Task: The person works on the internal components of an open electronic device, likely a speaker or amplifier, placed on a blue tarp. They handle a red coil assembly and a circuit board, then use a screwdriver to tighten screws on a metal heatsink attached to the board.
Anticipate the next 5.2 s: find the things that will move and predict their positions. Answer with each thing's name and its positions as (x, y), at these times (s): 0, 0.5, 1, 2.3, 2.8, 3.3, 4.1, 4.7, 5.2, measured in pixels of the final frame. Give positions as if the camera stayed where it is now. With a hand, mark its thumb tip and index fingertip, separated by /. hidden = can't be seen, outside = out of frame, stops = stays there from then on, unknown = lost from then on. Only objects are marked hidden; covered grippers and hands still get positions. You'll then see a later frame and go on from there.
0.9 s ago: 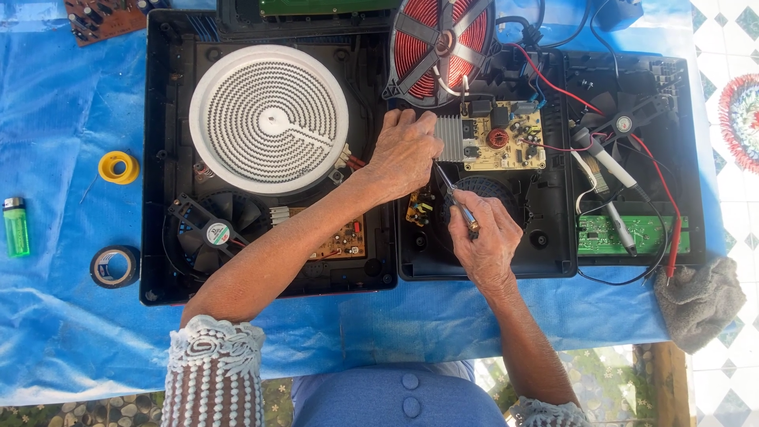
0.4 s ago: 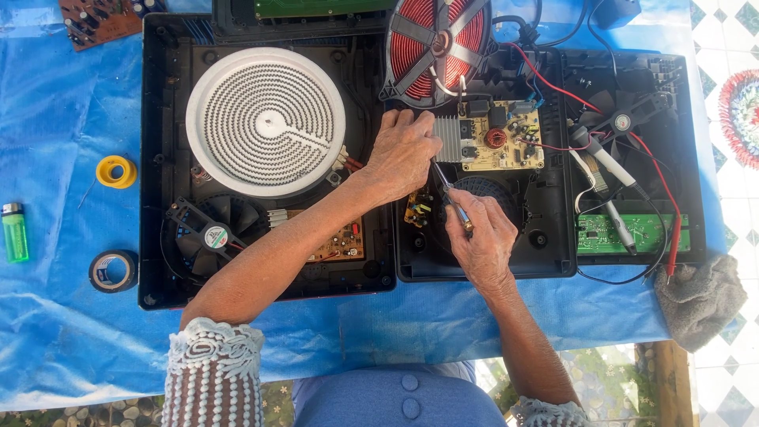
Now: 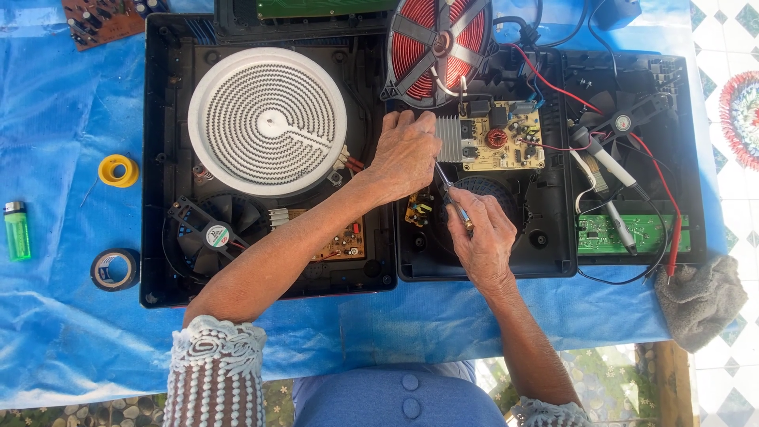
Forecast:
left hand: (433, 156)/(426, 161) (427, 156)/(425, 159) (427, 154)/(426, 160) (433, 156)/(426, 158) (444, 160)/(432, 165) (411, 138)/(412, 146) (398, 112)/(409, 131) (433, 149)/(426, 152) (432, 153)/(426, 154)

